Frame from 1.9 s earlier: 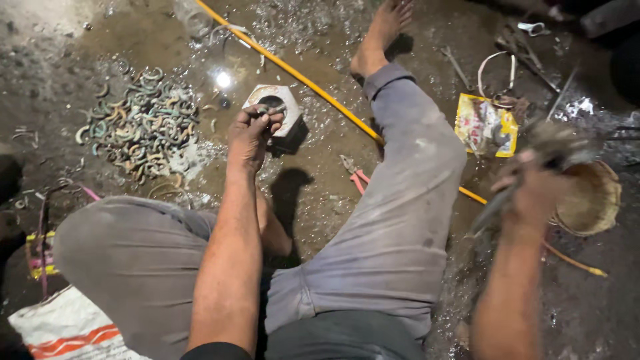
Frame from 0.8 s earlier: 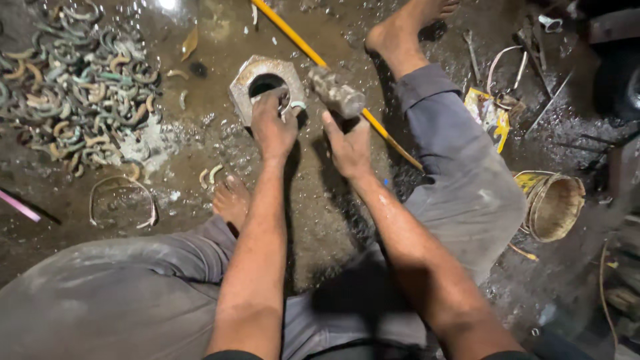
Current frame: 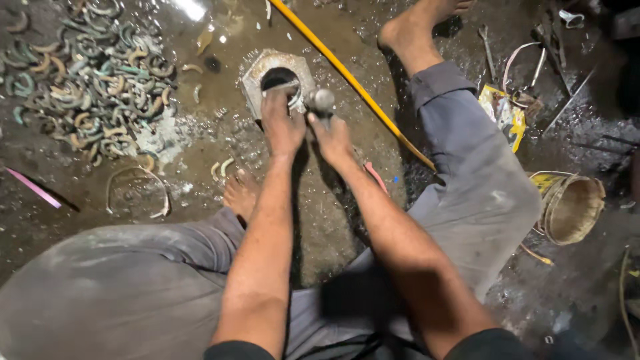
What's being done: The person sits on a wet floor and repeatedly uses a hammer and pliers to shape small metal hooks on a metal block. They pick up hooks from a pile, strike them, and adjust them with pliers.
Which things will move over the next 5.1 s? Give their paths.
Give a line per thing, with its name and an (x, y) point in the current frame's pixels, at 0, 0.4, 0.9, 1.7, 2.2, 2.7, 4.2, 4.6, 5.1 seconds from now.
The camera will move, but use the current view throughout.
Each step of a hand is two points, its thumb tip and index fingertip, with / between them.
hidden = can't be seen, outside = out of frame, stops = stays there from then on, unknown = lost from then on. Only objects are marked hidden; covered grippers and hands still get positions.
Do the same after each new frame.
metal-handled hammer: (323, 112) (337, 100) (322, 107) (322, 105) (322, 114) (320, 108) (331, 99) (327, 137) (326, 158)
small curved metal hook: (298, 104) (307, 103) (302, 99) (303, 102) (302, 105) (301, 106) (304, 102) (306, 99) (316, 96)
left hand: (294, 108)/(292, 90) (298, 104)/(296, 98) (302, 106)/(297, 95) (302, 108)/(296, 96) (299, 105)/(297, 99) (295, 105)/(295, 96) (300, 108)/(296, 93) (300, 101)/(297, 91) (313, 106)/(316, 99)
right hand: (311, 115)/(318, 117) (326, 106)/(329, 129) (314, 116)/(322, 114) (313, 115)/(322, 120) (311, 117)/(320, 115) (311, 112)/(318, 109) (321, 107)/(326, 107) (330, 136)/(340, 138) (318, 101)/(323, 85)

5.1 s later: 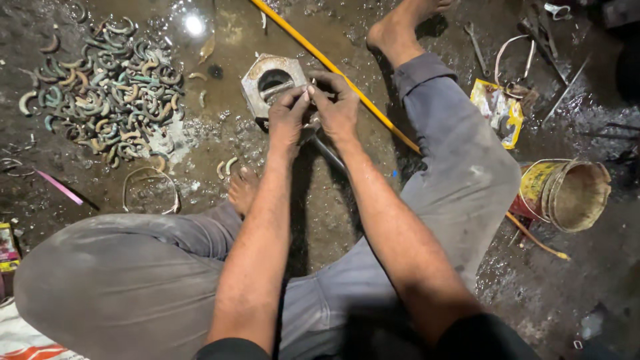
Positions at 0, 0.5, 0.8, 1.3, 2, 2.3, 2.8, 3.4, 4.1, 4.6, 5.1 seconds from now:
metal-handled hammer: (322, 146) (322, 146) (318, 144) (321, 146) (330, 105) (330, 111) (329, 119) (316, 154) stops
small curved metal hook: (309, 88) (305, 102) (302, 104) (297, 98) (304, 103) (305, 102) (305, 108) (318, 86) (185, 54) hidden hidden
left hand: (307, 98)/(310, 92) (298, 101)/(293, 95) (294, 99)/(289, 97) (296, 97)/(293, 96) (296, 97)/(291, 95) (297, 97)/(293, 96) (296, 100)/(295, 101) (312, 91)/(313, 84) (199, 74)/(180, 43) (222, 48)/(192, 12) (238, 49)/(221, 18)
right hand: (310, 91)/(314, 77) (318, 114)/(323, 105) (319, 146)/(328, 127) (320, 155)/(332, 139) (311, 106)/(314, 102) (314, 113)/(319, 114) (315, 117)/(321, 122) (326, 78)/(325, 80) (302, 102)/(309, 97) (290, 108)/(295, 101) (287, 108)/(290, 98)

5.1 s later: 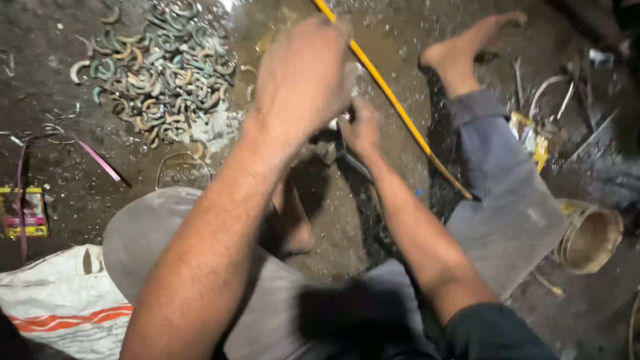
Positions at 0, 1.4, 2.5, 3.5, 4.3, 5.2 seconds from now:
red-handled pliers: (407, 188) (407, 188) (407, 188) (629, 200) (433, 120) (420, 110)
small curved metal hook: hidden (386, 93) hidden (430, 98) (413, 95) (397, 96)
left hand: (345, 71)/(336, 41) (383, 108)/(391, 92) (381, 108)/(391, 97) (427, 77)/(422, 78) (414, 99)/(413, 90) (392, 95)/(392, 88)
right hand: (342, 119)/(347, 111) (422, 121)/(438, 110) (477, 72)/(494, 64) (625, 246)/outside (458, 153)/(480, 147) (451, 140)/(468, 131)

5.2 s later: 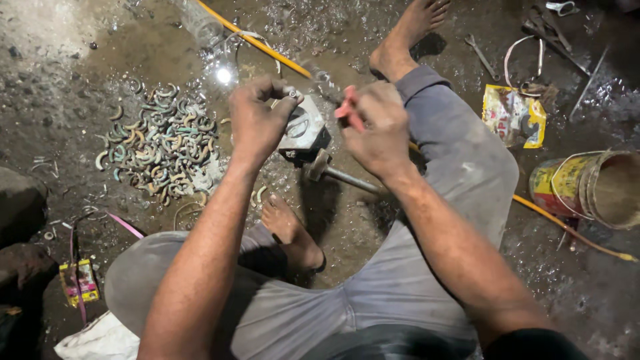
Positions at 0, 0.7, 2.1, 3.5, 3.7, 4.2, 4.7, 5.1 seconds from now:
red-handled pliers: (342, 104) (336, 118) (325, 131) (328, 122) (323, 122) (327, 132) (325, 136) (334, 125)
small curved metal hook: (295, 97) (290, 99) (276, 104) (278, 109) (274, 110) (276, 116) (282, 103) (290, 96)
left hand: (291, 98)/(287, 92) (287, 99)/(282, 96) (268, 81)/(265, 93) (272, 79)/(274, 101) (264, 80)/(278, 107) (270, 82)/(275, 118) (271, 84)/(285, 84) (280, 93)/(286, 81)
right hand: (348, 117)/(350, 104) (340, 127)/(344, 116) (328, 159)/(334, 146) (342, 136)/(347, 122) (335, 139)/(344, 128) (328, 158)/(333, 146) (326, 161)/(331, 148) (339, 149)/(348, 137)

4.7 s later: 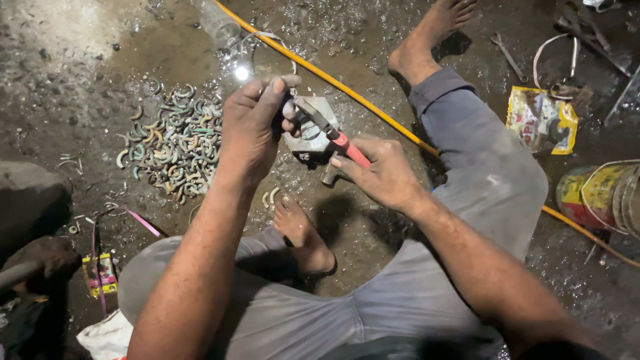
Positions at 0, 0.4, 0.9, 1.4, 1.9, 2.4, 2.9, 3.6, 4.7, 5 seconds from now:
metal-handled hammer: (338, 174) (338, 174) (338, 174) (338, 174) (338, 174) (338, 174) (342, 164) (344, 145) (339, 113) (339, 113)
red-handled pliers: (335, 136) (348, 124) (344, 122) (344, 122) (345, 126) (350, 141) (394, 158) stops
small curved metal hook: (290, 102) (299, 94) (300, 99) (297, 98) (300, 96) (294, 104) (309, 123) (329, 124) stops
left hand: (279, 82)/(294, 82) (289, 92)/(295, 79) (291, 94)/(298, 88) (293, 97)/(296, 93) (295, 96)/(299, 83) (297, 104)/(292, 95) (305, 130)/(306, 117) (322, 127)/(320, 113) (327, 128)/(321, 119) (327, 125)/(323, 119)
right hand: (336, 163)/(340, 149) (349, 150)/(359, 138) (351, 150)/(361, 133) (353, 153)/(359, 131) (342, 154)/(346, 142) (357, 161)/(368, 154) (358, 177)/(357, 166) (348, 164)/(361, 163) (343, 133)/(350, 141) (344, 131)/(358, 137)

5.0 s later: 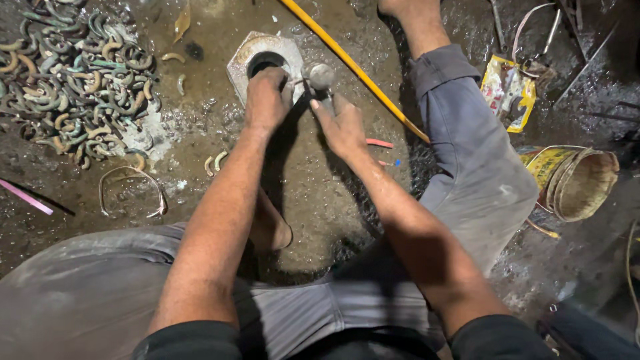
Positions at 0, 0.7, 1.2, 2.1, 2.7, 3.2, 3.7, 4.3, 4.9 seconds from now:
metal-handled hammer: (320, 89) (315, 85) (318, 83) (314, 91) (329, 114) (329, 157) (329, 157) (329, 157) hidden
small curved metal hook: (296, 83) (294, 88) (295, 87) (297, 95) (311, 75) hidden hidden hidden hidden
left hand: (291, 86)/(285, 78) (292, 88)/(286, 80) (293, 87)/(287, 80) (292, 88)/(288, 75) (304, 82)/(300, 79) (266, 71)/(251, 51) (214, 40)/(186, 11) (220, 52)/(197, 23) (228, 67)/(210, 42)
right hand: (314, 102)/(328, 109) (312, 102)/(326, 107) (314, 97)/(329, 104) (307, 105)/(321, 111) (329, 100)/(337, 97) (301, 86)/(302, 72) (285, 91)/(289, 82) (282, 93)/(287, 83) (281, 99)/(286, 91)

